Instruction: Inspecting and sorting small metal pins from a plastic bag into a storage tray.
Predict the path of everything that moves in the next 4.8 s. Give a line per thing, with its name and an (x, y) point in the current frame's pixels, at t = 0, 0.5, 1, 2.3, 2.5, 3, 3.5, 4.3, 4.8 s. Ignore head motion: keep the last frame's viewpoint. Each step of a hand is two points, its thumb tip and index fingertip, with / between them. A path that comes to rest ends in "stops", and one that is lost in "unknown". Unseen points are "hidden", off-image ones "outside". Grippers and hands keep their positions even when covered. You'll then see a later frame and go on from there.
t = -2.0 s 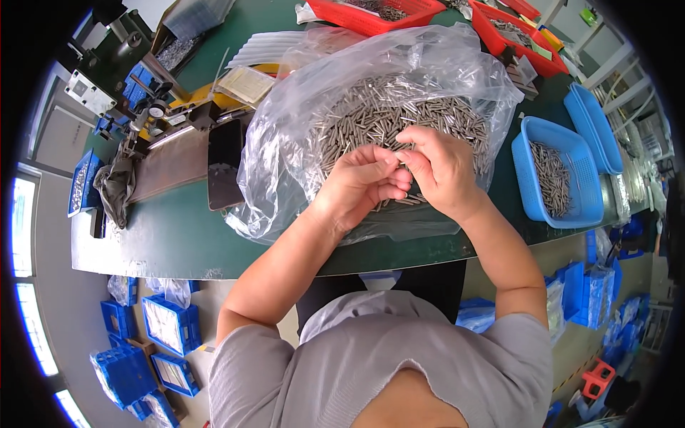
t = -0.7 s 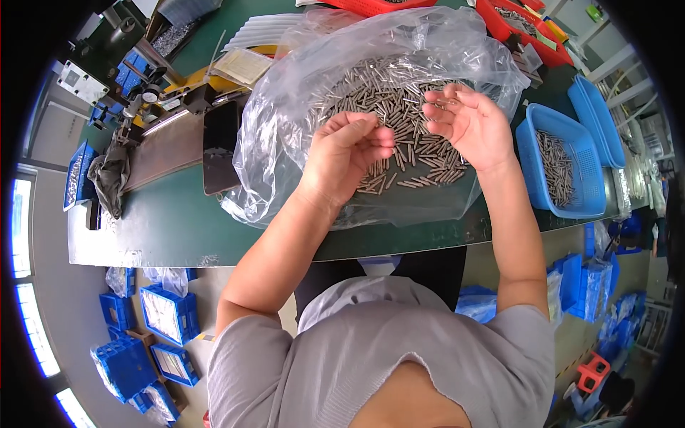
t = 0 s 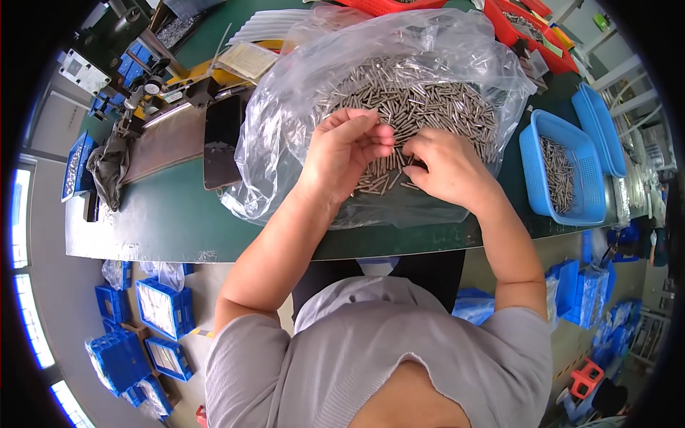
left hand: (366, 114)/(378, 116) (379, 121)/(390, 126) (392, 132)/(398, 136) (369, 112)/(371, 117) (371, 113)/(372, 117) (375, 114)/(375, 119) (372, 116)/(379, 119) (383, 128)/(391, 128) (389, 133)/(394, 135)
right hand: (415, 162)/(418, 158) (430, 134)/(431, 135) (426, 141)/(425, 144) (439, 109)/(432, 110) (404, 146)/(406, 141) (408, 157)/(414, 152) (406, 156)/(408, 152) (414, 123)/(411, 119) (410, 137)/(407, 135)

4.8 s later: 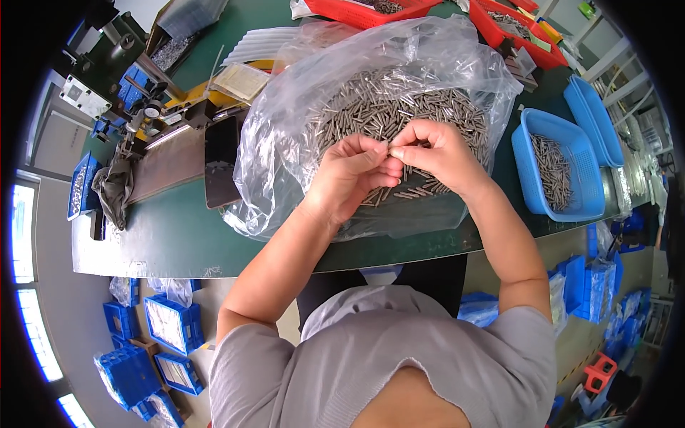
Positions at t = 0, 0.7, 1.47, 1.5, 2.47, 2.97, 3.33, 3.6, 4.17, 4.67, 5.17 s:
small metal pin: hidden hidden (396, 141) (396, 141) (391, 142) (393, 146) (452, 106) hidden hidden hidden hidden
small metal pin: hidden hidden hidden hidden hidden hidden hidden hidden hidden (409, 143) (381, 147)
left hand: (378, 146)/(383, 148) (357, 130)/(368, 133) (378, 144)/(386, 147) (378, 144)/(386, 147) (375, 141)/(383, 141) (380, 144)/(386, 147) (361, 140)/(368, 142) (365, 134)/(372, 136) (362, 134)/(369, 136) (373, 142)/(381, 144) (362, 147)/(369, 146)
right hand: (399, 149)/(397, 147) (415, 175)/(411, 165) (409, 132)/(401, 131) (408, 131)/(401, 130) (404, 136)/(400, 133) (403, 148)/(400, 147) (471, 107)/(471, 103) (554, 124)/(557, 119) (409, 168)/(412, 163) (417, 137)/(415, 137) (393, 149)/(390, 142)

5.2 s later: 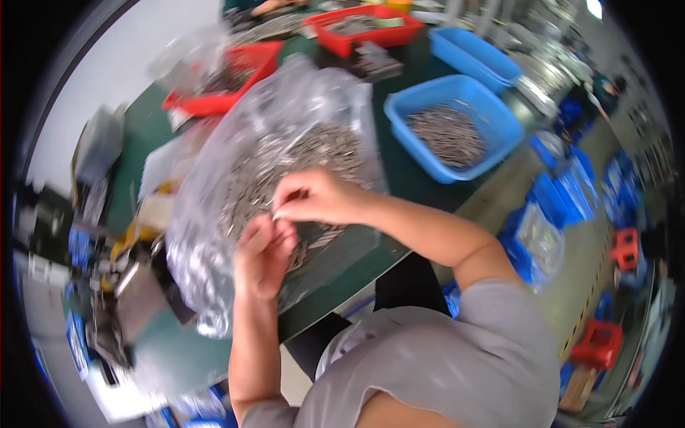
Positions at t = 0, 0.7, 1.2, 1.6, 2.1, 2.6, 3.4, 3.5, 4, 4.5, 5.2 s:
small metal pin: (275, 217) (297, 174) hidden hidden hidden hidden hidden hidden hidden hidden hidden
small metal pin: hidden hidden hidden hidden hidden (294, 212) (285, 213) (285, 211) (286, 212) (306, 179) hidden
left hand: (263, 225)/(268, 221) (248, 221)/(254, 219) (247, 219)/(255, 217) (252, 216)/(256, 211) (253, 216)/(258, 212) (277, 215)/(283, 216) (269, 215)/(279, 213) (269, 213)/(279, 211) (276, 213)/(285, 216) (255, 211)/(257, 214) (253, 211)/(256, 212)
right hand: (286, 214)/(281, 208) (296, 158)/(293, 163) (307, 230)/(312, 217) (320, 224)/(320, 214) (309, 218)/(309, 211) (301, 201)/(304, 200) (294, 203)/(296, 197) (292, 205)/(294, 200) (286, 204)/(290, 205) (305, 161)/(298, 163) (307, 224)/(308, 217)

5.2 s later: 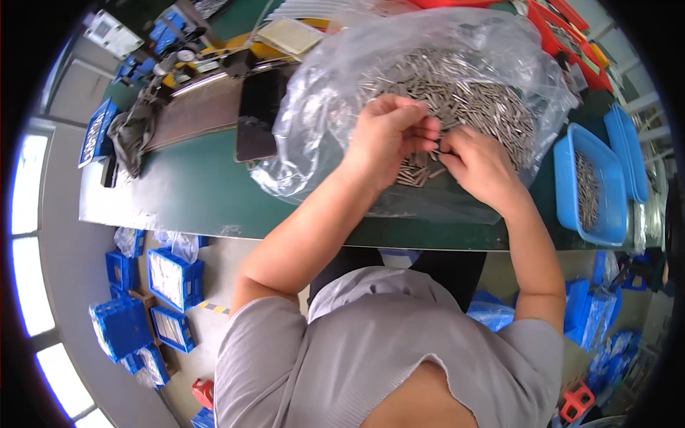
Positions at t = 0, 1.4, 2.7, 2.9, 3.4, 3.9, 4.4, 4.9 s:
left hand: (420, 105)/(419, 107) (416, 108)/(424, 112) (437, 126)/(444, 134) (438, 128)/(444, 137) (419, 108)/(421, 112) (417, 105)/(424, 110) (423, 113)/(426, 114) (433, 122)/(439, 126)
right hand: (448, 156)/(454, 152) (504, 102)/(496, 106) (465, 126)/(458, 125) (456, 136)/(452, 133) (476, 123)/(469, 122) (449, 149)/(452, 150) (455, 142)/(460, 140) (459, 120)/(451, 115)

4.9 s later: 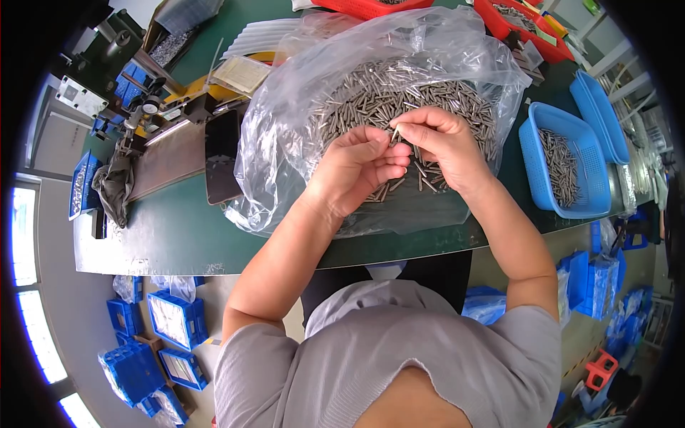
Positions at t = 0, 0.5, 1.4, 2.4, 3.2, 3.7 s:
small metal pin: hidden hidden hidden (402, 139) (421, 108) hidden
left hand: (380, 136)/(387, 137) (386, 136)/(391, 143) (367, 119)/(366, 128) (385, 133)/(390, 143) (367, 133)/(372, 140) (376, 121)/(383, 127)
right hand: (404, 128)/(397, 125) (404, 142)/(400, 143) (438, 108)/(431, 109) (414, 134)/(417, 135) (431, 119)/(438, 117) (551, 126)/(553, 116)

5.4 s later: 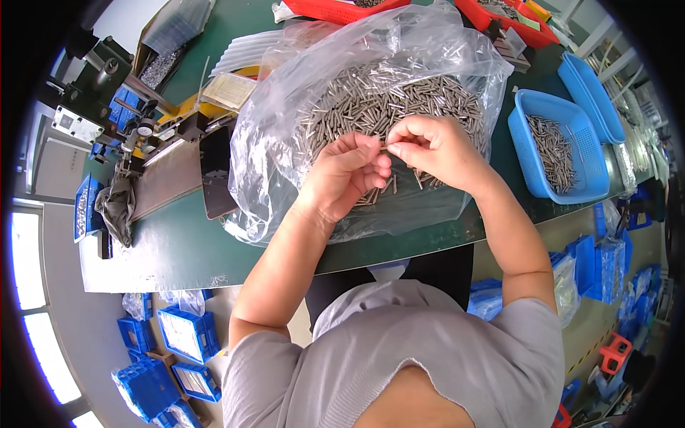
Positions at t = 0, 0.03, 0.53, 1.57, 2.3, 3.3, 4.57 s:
right hand: (396, 149)/(394, 146) (396, 147)/(394, 143) (395, 138)/(395, 142) (389, 162)/(390, 155) (395, 146)/(398, 144) (408, 134)/(412, 131) (387, 149)/(391, 151)

